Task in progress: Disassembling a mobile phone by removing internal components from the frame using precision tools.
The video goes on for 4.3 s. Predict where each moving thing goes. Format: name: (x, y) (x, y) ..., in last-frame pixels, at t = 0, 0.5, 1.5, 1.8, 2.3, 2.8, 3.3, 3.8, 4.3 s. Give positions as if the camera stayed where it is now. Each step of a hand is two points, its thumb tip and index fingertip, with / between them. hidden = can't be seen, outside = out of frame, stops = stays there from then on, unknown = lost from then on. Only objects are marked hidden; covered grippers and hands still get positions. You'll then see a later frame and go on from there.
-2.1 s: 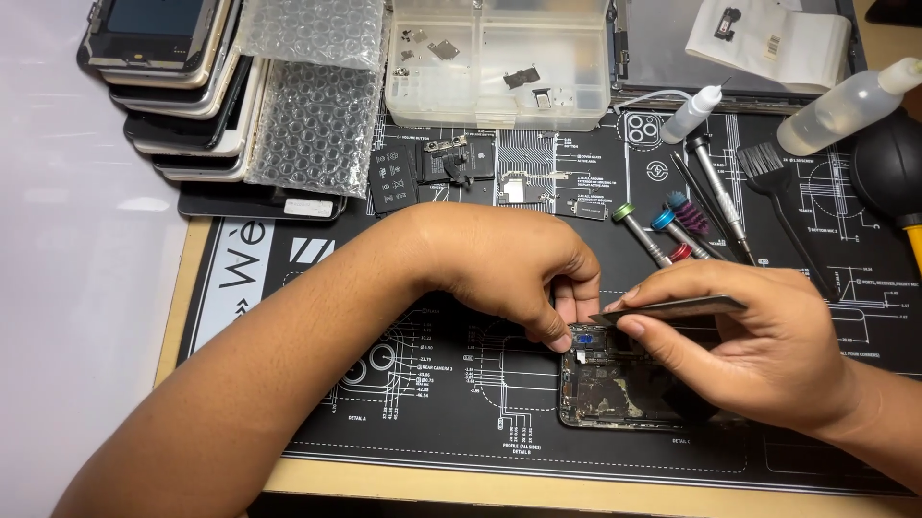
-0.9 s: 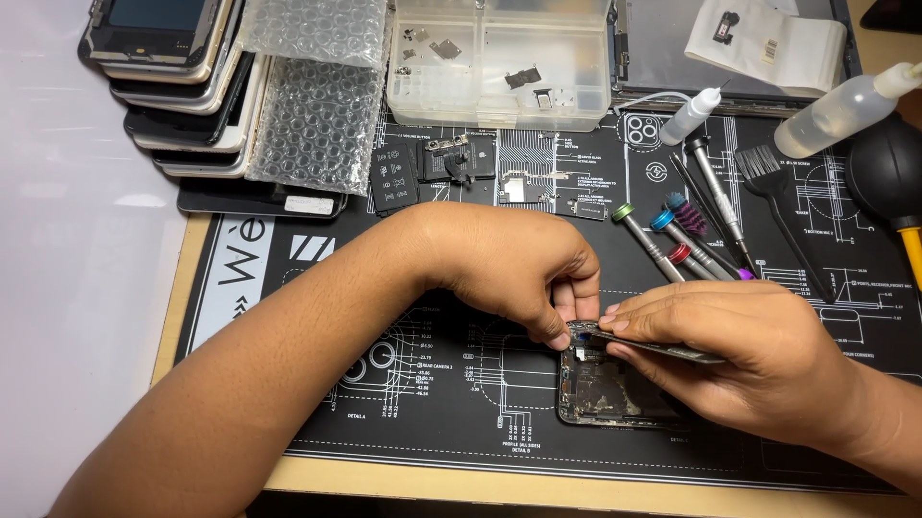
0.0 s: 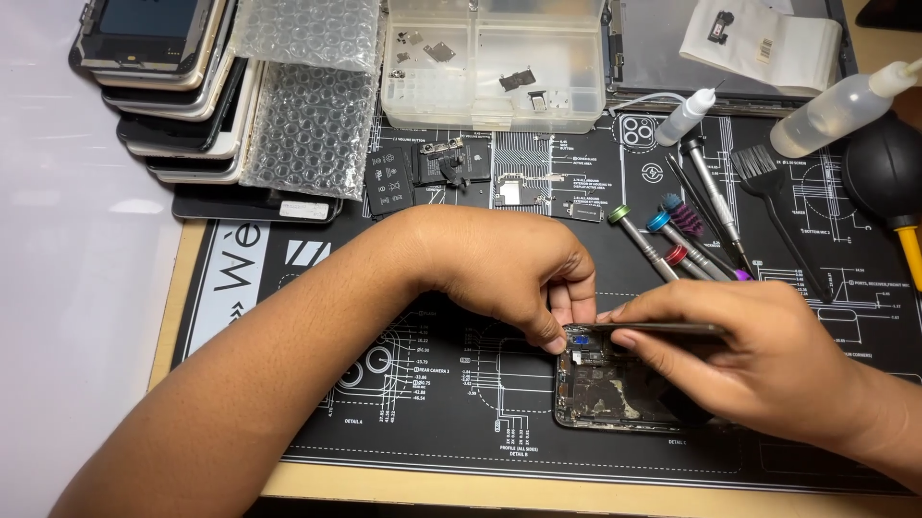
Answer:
opened phone frame: (637, 380) (637, 379) (637, 379) (641, 380) (642, 380) (645, 369) (661, 370) stops
flat metal pry tool: (653, 328) (652, 331) (651, 321) (648, 303) (648, 302) (659, 295) (670, 283) (670, 282) (675, 288)
left hand: (550, 353)/(577, 337) (554, 356)/(577, 334) (553, 356)/(577, 337) (550, 353)/(574, 334) (550, 351)/(573, 334) (558, 322)/(583, 324) (557, 406)/(586, 300) (545, 402)/(585, 306) (548, 402)/(585, 312)
right hand: (624, 349)/(612, 318) (625, 352)/(610, 327) (624, 338)/(611, 324) (613, 329)/(601, 323) (619, 326)/(593, 306) (624, 313)/(600, 304) (632, 307)/(619, 291) (633, 304)/(622, 300) (640, 311)/(630, 305)

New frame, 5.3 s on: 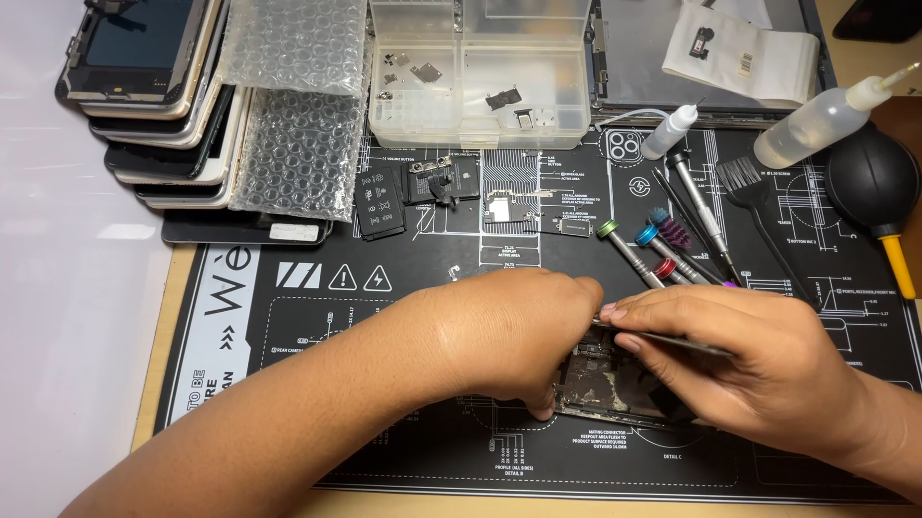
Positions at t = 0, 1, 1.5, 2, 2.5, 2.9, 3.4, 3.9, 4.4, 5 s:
flat metal pry tool: (666, 338) (663, 307) (666, 308) (662, 317) (660, 291) (658, 328) (655, 302) (657, 283) (655, 325) (649, 289)
right hand: (630, 351)/(616, 318) (628, 329)/(608, 314) (632, 328)/(610, 310) (627, 334)/(610, 316) (621, 317)/(607, 310) (618, 346)/(605, 317) (616, 325)/(605, 317) (619, 309)/(610, 303) (612, 341)/(602, 325) (611, 314)/(603, 313)

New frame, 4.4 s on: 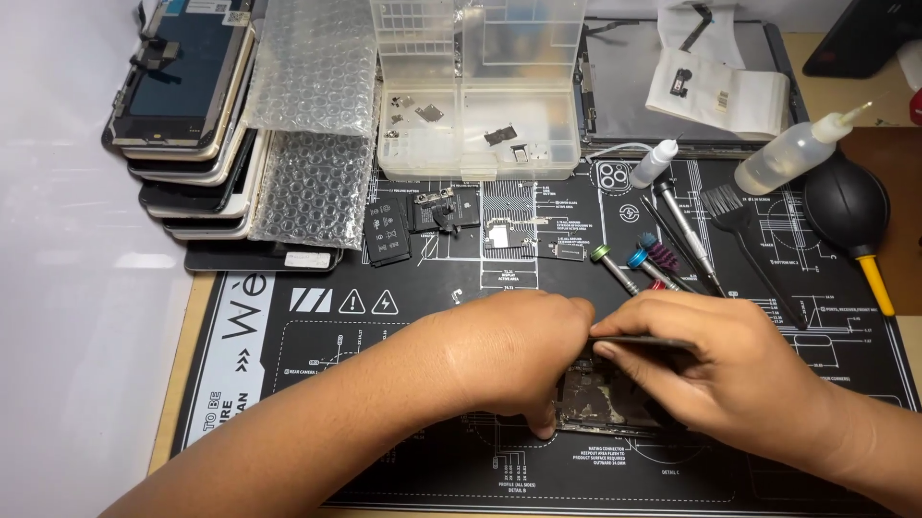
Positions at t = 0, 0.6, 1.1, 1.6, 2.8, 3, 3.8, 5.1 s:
opened phone frame: (631, 394) (635, 390) (632, 391) (627, 393) (622, 392) (622, 390) (624, 391) (642, 366)
flat metal pry tool: (644, 341) (639, 309) (645, 327) (649, 340) (644, 366) (644, 364) (645, 359) (678, 292)
left hand: (538, 442)/(569, 347) (540, 441)/(571, 343) (538, 442)/(571, 343) (540, 443)/(571, 344) (539, 443)/(574, 345) (540, 443)/(572, 344) (539, 444)/(575, 344) (552, 395)/(601, 314)
right hand: (604, 357)/(595, 342) (605, 333)/(597, 332) (610, 345)/(603, 334) (612, 351)/(602, 336) (613, 374)/(597, 340) (615, 373)/(596, 338) (609, 371)/(595, 340) (646, 306)/(632, 302)

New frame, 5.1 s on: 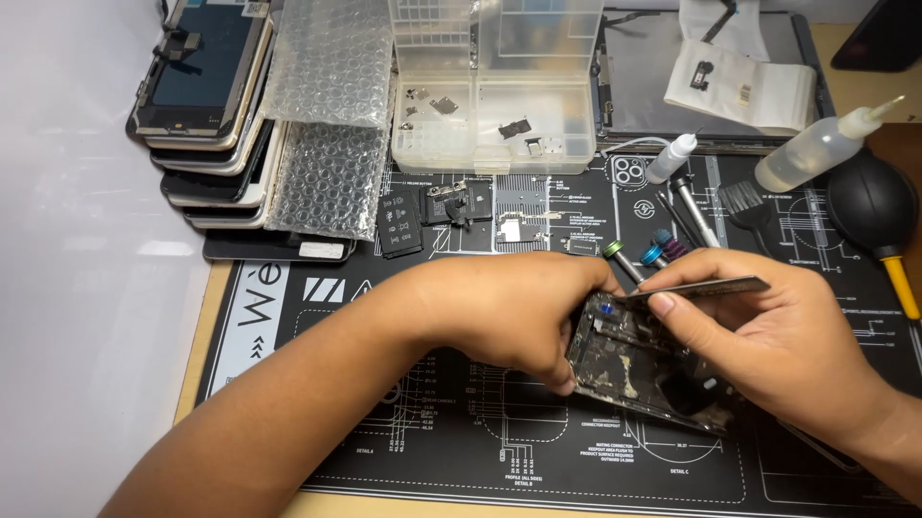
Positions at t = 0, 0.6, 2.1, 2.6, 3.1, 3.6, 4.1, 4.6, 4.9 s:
opened phone frame: (653, 363) (668, 321) (689, 333) (693, 337) (694, 340) (691, 338) (666, 317) (639, 318) (630, 318)
flat metal pry tool: (691, 289) (742, 264) (805, 300) (801, 342) (829, 322) (825, 322) (804, 276) (786, 276) (771, 301)
left hand: (560, 390)/(612, 310) (607, 248)/(658, 218) (679, 298)/(683, 234) (682, 299)/(690, 240) (686, 306)/(696, 246) (682, 302)/(692, 240) (671, 260)/(657, 207) (660, 286)/(680, 219) (646, 285)/(670, 221)
right hand: (658, 302)/(643, 299) (689, 260)/(680, 236) (731, 278)/(734, 263) (722, 305)/(731, 278) (740, 294)/(750, 274) (735, 296)/(746, 272) (746, 265)/(737, 249) (719, 277)/(759, 244) (706, 293)/(720, 277)

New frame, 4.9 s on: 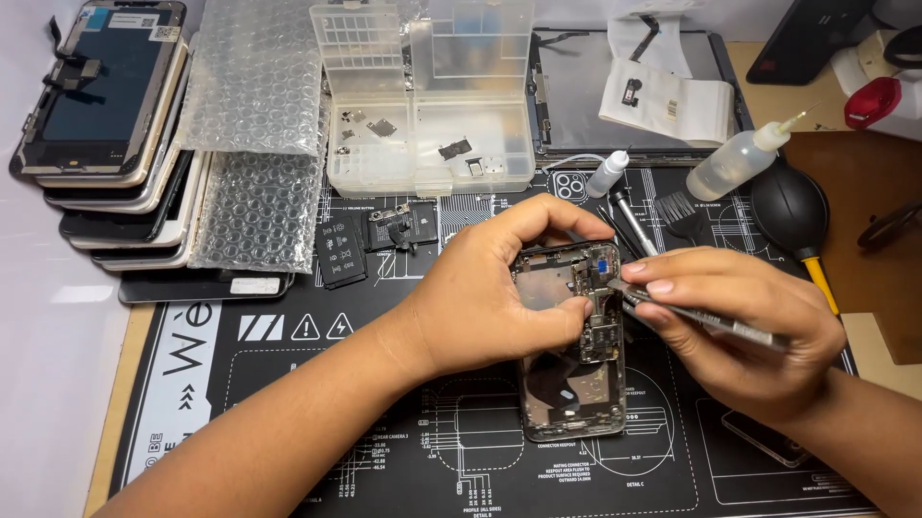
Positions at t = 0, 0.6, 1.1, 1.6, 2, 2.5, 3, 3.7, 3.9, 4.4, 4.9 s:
flat metal pry tool: (699, 315) (681, 341) (680, 343) (666, 357) (656, 354) (659, 353) (643, 357) (667, 353) (656, 359) (646, 365) (638, 362)
left hand: (582, 306)/(601, 241) (577, 313)/(604, 243) (581, 316)/(612, 248) (580, 317)/(613, 248) (581, 312)/(609, 240) (605, 330)/(610, 241) (580, 309)/(609, 240) (585, 319)/(611, 248) (582, 316)/(611, 243) (580, 312)/(616, 257) (579, 311)/(614, 257)
right hand: (640, 310)/(652, 294) (643, 327)/(639, 313) (652, 327)/(637, 311) (665, 335)/(628, 312) (650, 340)/(627, 317) (664, 345)/(631, 314) (646, 343)/(623, 323) (679, 338)/(627, 308) (645, 333)/(624, 310) (648, 351)/(625, 326) (650, 352)/(617, 328)

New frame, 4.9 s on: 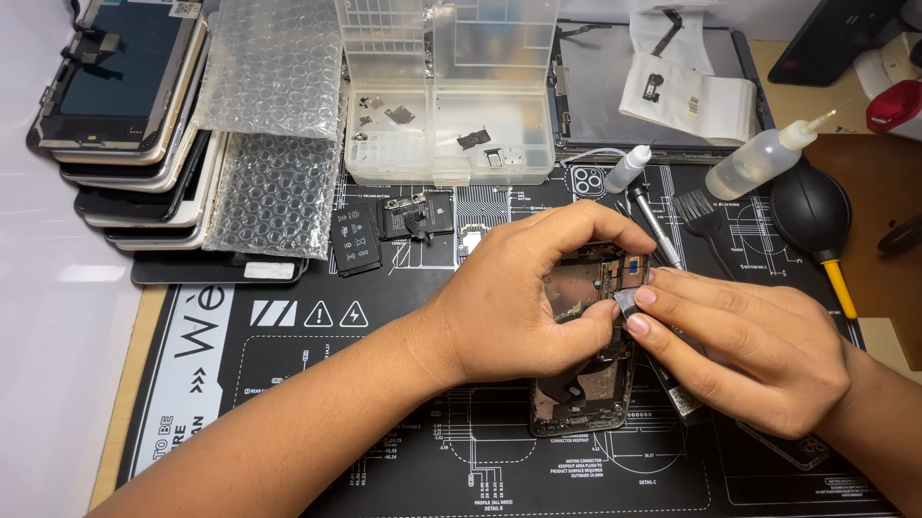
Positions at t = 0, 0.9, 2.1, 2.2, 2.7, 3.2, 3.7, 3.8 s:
flat metal pry tool: (660, 360) (661, 363) (669, 359) (668, 359) (667, 352) (769, 352) (721, 341) (726, 329)
left hand: (603, 306)/(642, 252) (601, 308)/(639, 248) (612, 306)/(634, 242) (613, 303)/(633, 241) (610, 297)/(628, 237) (608, 304)/(641, 248) stops
right hand: (672, 350)/(639, 326) (661, 340)/(638, 315) (670, 334)/(652, 309) (666, 332)/(650, 310) (662, 326)/(648, 306) (710, 339)/(720, 310) (636, 339)/(706, 365) (637, 335)/(710, 358)

